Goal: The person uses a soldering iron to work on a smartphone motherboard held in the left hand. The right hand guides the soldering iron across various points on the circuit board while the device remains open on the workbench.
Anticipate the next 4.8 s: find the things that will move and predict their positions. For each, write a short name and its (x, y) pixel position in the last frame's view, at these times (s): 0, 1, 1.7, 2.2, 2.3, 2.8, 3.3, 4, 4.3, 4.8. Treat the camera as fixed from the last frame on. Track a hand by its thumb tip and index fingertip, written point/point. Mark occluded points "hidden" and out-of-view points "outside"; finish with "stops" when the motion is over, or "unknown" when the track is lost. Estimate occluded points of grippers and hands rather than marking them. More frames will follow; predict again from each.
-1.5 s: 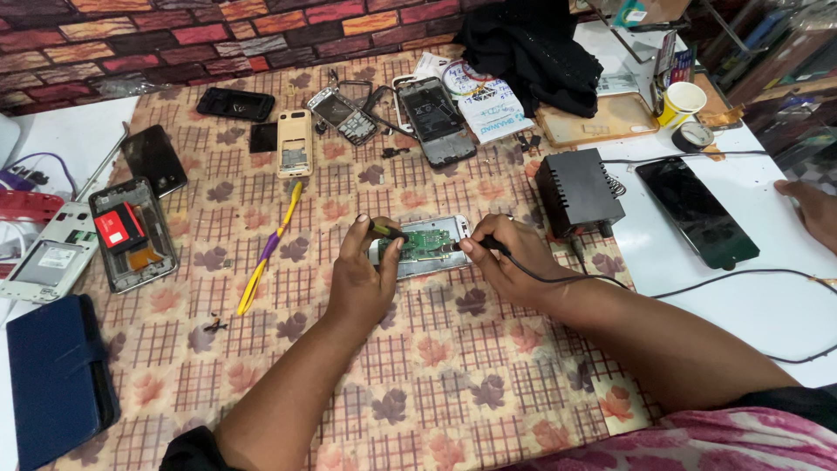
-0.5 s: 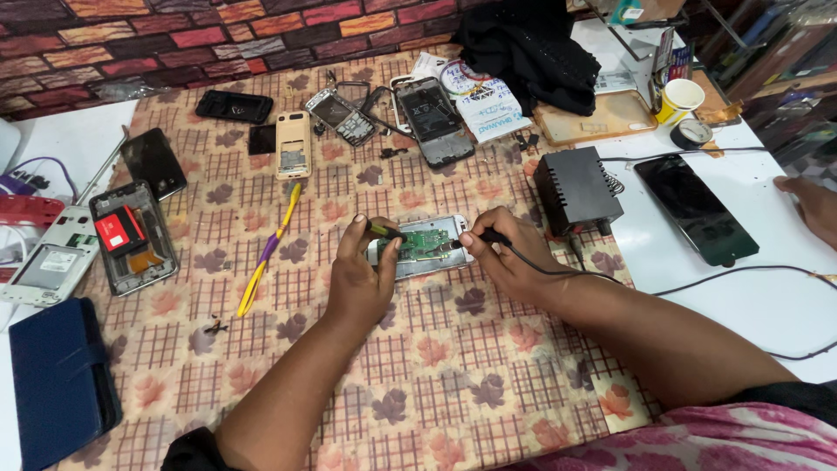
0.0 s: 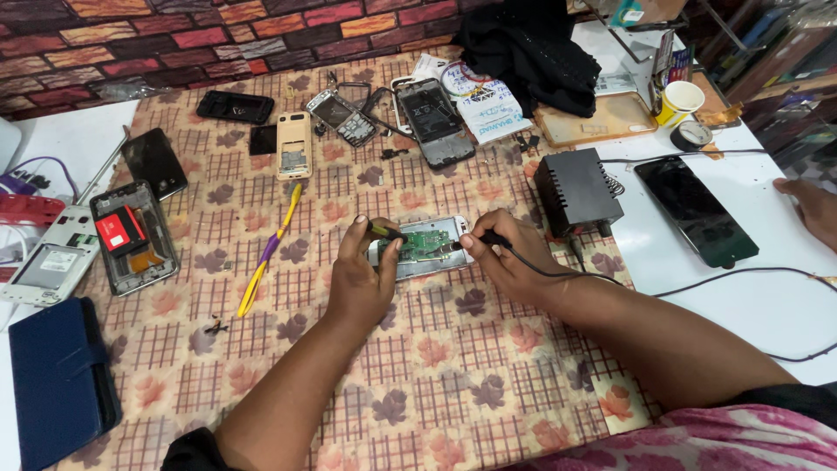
black corded soldering iron: (485, 238) (487, 230) stops
left hand: (397, 244)/(382, 225) (398, 246)/(379, 221) (397, 245)/(374, 217) (396, 245)/(368, 215) (395, 246)/(364, 215) (397, 247)/(365, 219) stops
right hand: (467, 242)/(480, 234) (471, 232)/(483, 226) (470, 232)/(482, 224) (468, 240)/(484, 226) (468, 239)/(484, 225) (470, 236)/(486, 228) (470, 236)/(485, 227) (470, 224)/(485, 218) stops

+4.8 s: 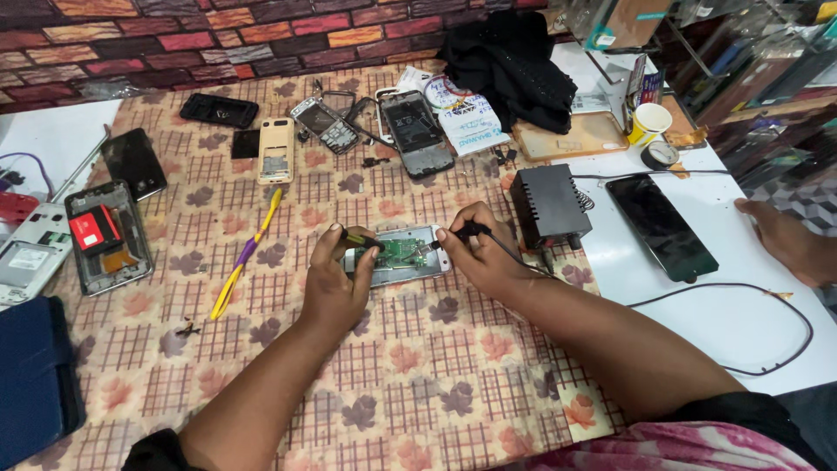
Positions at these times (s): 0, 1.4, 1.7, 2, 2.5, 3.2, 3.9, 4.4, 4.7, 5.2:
black corded soldering iron: (463, 233) (458, 238) (461, 236) (461, 237) (458, 240) (454, 251) (451, 262) (450, 263) (452, 256) (452, 256)
right hand: (442, 234)/(457, 228) (442, 241)/(455, 233) (442, 240)/(455, 233) (443, 239)/(456, 233) (441, 242)/(455, 233) (435, 255)/(449, 246) (429, 264)/(447, 254) (429, 265)/(446, 259) (433, 260)/(449, 251) (433, 260)/(450, 252)

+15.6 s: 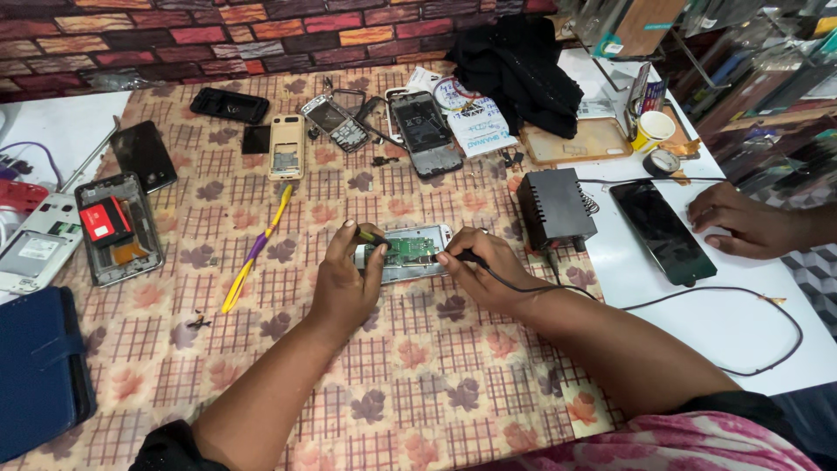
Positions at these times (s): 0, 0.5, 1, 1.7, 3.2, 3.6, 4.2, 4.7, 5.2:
black corded soldering iron: (462, 256) (462, 258) (463, 256) (463, 250) (461, 243) (467, 236) (464, 244) stops
left hand: (382, 250)/(372, 231) (383, 249)/(372, 231) (384, 250)/(374, 233) (383, 247)/(375, 232) (382, 248)/(364, 223) (381, 247)/(362, 224) (381, 247)/(353, 216) stops
right hand: (443, 262)/(456, 252) (443, 262)/(457, 252) (446, 258)/(459, 249) (445, 255)/(459, 250) (462, 235)/(461, 238) (468, 227)/(468, 230) (462, 243)/(466, 241) (478, 239)/(473, 242) (471, 236)/(470, 241)

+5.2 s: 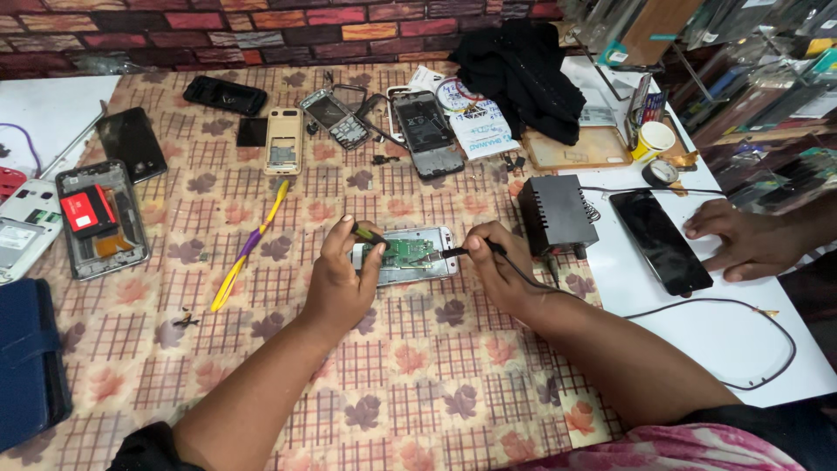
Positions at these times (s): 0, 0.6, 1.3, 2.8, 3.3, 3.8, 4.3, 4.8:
right hand: (474, 241)/(472, 247) (469, 245)/(470, 244) (469, 247)/(473, 245) (474, 238)/(476, 242) (472, 238)/(474, 241) (472, 239)/(474, 242) (469, 242)/(473, 242) (457, 263)/(465, 256)

